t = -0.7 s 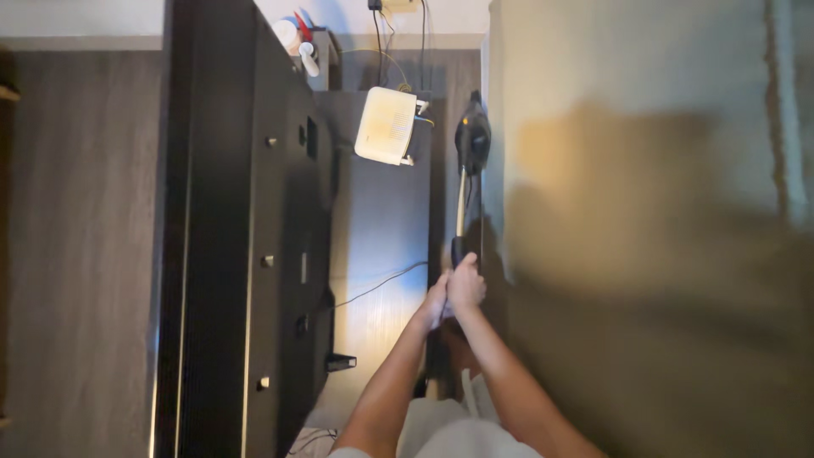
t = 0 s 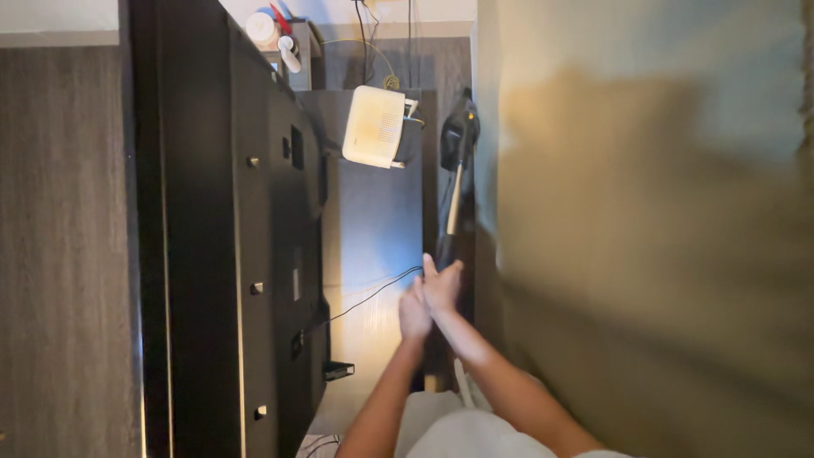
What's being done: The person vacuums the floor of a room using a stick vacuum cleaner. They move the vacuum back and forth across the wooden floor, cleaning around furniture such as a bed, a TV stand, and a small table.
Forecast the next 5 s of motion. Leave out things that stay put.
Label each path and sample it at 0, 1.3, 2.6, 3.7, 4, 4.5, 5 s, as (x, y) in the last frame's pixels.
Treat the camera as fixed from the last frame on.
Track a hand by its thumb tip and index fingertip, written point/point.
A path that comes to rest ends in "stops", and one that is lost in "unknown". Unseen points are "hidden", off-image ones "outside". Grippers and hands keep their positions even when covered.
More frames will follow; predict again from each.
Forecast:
black stick vacuum cleaner: (459, 169) (452, 123) (494, 200) (485, 254) (478, 271) (496, 427) (490, 431)
left hand: (420, 278)/(429, 293) (471, 240)/(490, 248) (536, 281)/(540, 284) (528, 333)/(530, 335) (514, 342)/(515, 344) outside (494, 422)/(502, 428)
right hand: (425, 256)/(445, 264) (475, 219)/(483, 211) (543, 322)/(548, 305) (535, 376)/(543, 356) (515, 389)/(528, 365) outside outside

